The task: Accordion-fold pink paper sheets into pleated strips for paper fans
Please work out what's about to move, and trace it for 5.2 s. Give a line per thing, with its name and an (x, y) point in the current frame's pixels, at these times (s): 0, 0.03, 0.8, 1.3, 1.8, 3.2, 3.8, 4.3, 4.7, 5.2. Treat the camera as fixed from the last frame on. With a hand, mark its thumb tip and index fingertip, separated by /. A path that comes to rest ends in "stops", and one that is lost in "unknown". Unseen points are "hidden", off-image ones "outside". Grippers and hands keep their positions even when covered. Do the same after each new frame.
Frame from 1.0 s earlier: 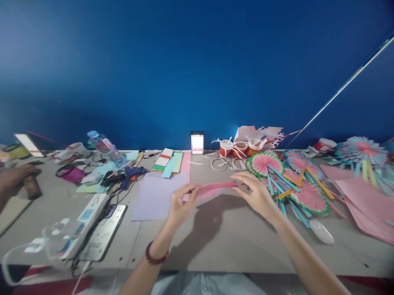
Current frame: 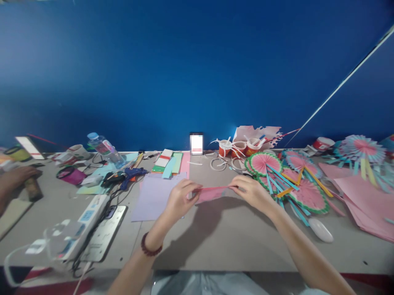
pleated pink paper with blue edges: (212, 193) (212, 193) (208, 183) stops
left hand: (198, 191)/(202, 189) (199, 189)/(202, 189) (202, 198)/(205, 196) (203, 193)/(206, 195) (203, 192)/(206, 192) (198, 194)/(203, 192) stops
right hand: (232, 186)/(229, 188) (232, 185)/(229, 187) (226, 196)/(219, 198) (224, 191)/(221, 193) stops

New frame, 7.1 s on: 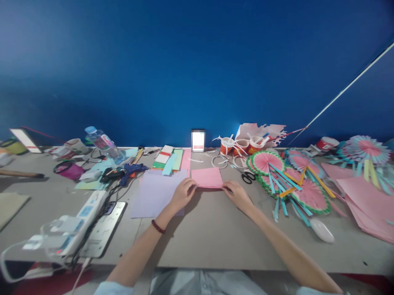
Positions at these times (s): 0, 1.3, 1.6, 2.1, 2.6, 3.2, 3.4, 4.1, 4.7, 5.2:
pleated pink paper with blue edges: (207, 179) (209, 180) (208, 181) (208, 181) (208, 181) (209, 181) (209, 181) (210, 180) (211, 192) (215, 202)
left hand: (195, 187)/(198, 187) (196, 196)/(197, 198) (196, 202)/(202, 198) (205, 208)/(206, 197) (209, 211)/(208, 196) (213, 209)/(211, 195) (211, 208)/(211, 194) (204, 191)/(205, 193) (199, 188)/(201, 187) (194, 193)/(194, 189)
right hand: (223, 188)/(221, 189) (228, 192)/(224, 192) (231, 199)/(222, 193) (224, 203)/(219, 194) (222, 205)/(217, 193) (220, 205)/(214, 193) (220, 204)/(215, 193) (222, 191)/(220, 190) (228, 186)/(227, 186) (235, 191)/(233, 190)

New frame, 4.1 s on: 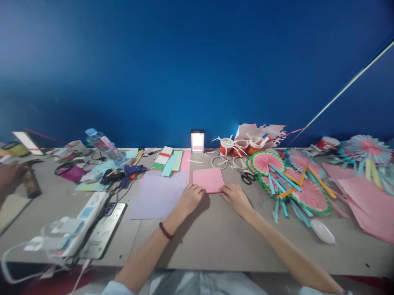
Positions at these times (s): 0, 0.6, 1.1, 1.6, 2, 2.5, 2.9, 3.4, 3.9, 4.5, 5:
pleated pink paper with blue edges: (209, 181) (210, 193) (213, 203) (212, 208) (212, 208) (216, 205) (217, 203) (214, 201) (213, 202) (212, 204) (206, 187)
left hand: (203, 192)/(204, 194) (198, 189)/(200, 188) (192, 194)/(192, 190) (191, 195)/(189, 183) (191, 198)/(190, 186) (206, 198)/(209, 196) (209, 197)/(211, 200) (198, 195)/(200, 199) (192, 195)/(194, 188) (189, 192)/(191, 196) (210, 201)/(210, 193)
right hand: (221, 192)/(219, 191) (227, 187)/(226, 187) (234, 192)/(232, 191) (232, 193)/(231, 194) (233, 194)/(231, 196) (231, 196)/(229, 199) (229, 198)/(226, 200) (233, 196)/(230, 198) (235, 195)/(232, 197) (234, 196)/(231, 198) (224, 203)/(218, 201)

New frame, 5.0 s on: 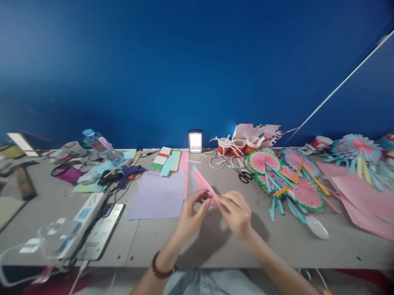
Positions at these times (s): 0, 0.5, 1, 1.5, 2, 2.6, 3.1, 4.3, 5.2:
pleated pink paper with blue edges: (203, 185) (209, 177) (213, 185) (212, 183) (202, 179) stops
left hand: (207, 199)/(208, 192) (200, 195)/(204, 194) (195, 201)/(204, 197) (195, 191)/(200, 188) (196, 193)/(198, 195) (200, 189)/(203, 190) stops
right hand: (221, 200)/(215, 199) (221, 198)/(216, 196) (228, 187)/(222, 179) (226, 181)/(223, 185) (218, 188)/(215, 189) (220, 188)/(215, 189) (218, 183)/(216, 184) (218, 184)/(216, 185) (218, 186)/(215, 189)

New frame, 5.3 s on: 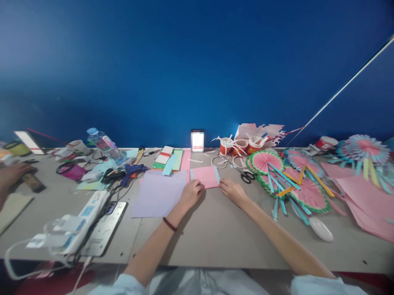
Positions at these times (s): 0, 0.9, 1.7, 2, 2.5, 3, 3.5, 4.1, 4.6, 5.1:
left hand: (204, 187)/(204, 190) (204, 187)/(204, 190) (204, 187)/(203, 190) (204, 188)/(205, 188) (202, 187)/(203, 187) (201, 186)/(202, 189) (200, 188)/(202, 191) (198, 192)/(201, 194) (207, 203)/(207, 189) (212, 204)/(212, 190)
right hand: (221, 187)/(218, 189) (220, 187)/(217, 186) (220, 186)/(218, 187) (225, 187)/(219, 185) (225, 185)/(221, 185) (225, 185)/(220, 185) (226, 185)/(221, 187) (226, 188)/(221, 189) (222, 198)/(217, 188) (219, 200)/(216, 189)

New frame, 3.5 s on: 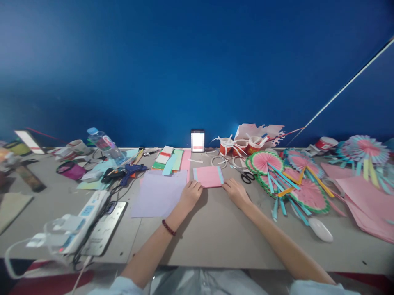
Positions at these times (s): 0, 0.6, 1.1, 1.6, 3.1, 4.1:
pleated pink paper with blue edges: (208, 177) (208, 178) (208, 179) (208, 178) (209, 179) (208, 195)
left hand: (201, 188)/(202, 191) (198, 192)/(201, 194) (207, 203)/(207, 189) (212, 204)/(212, 190) (204, 188)/(204, 183) (194, 179)/(192, 174)
right hand: (226, 185)/(221, 187) (227, 188)/(221, 189) (222, 198)/(217, 188) (219, 200)/(216, 189) (223, 184)/(220, 185) (224, 187)/(222, 188)

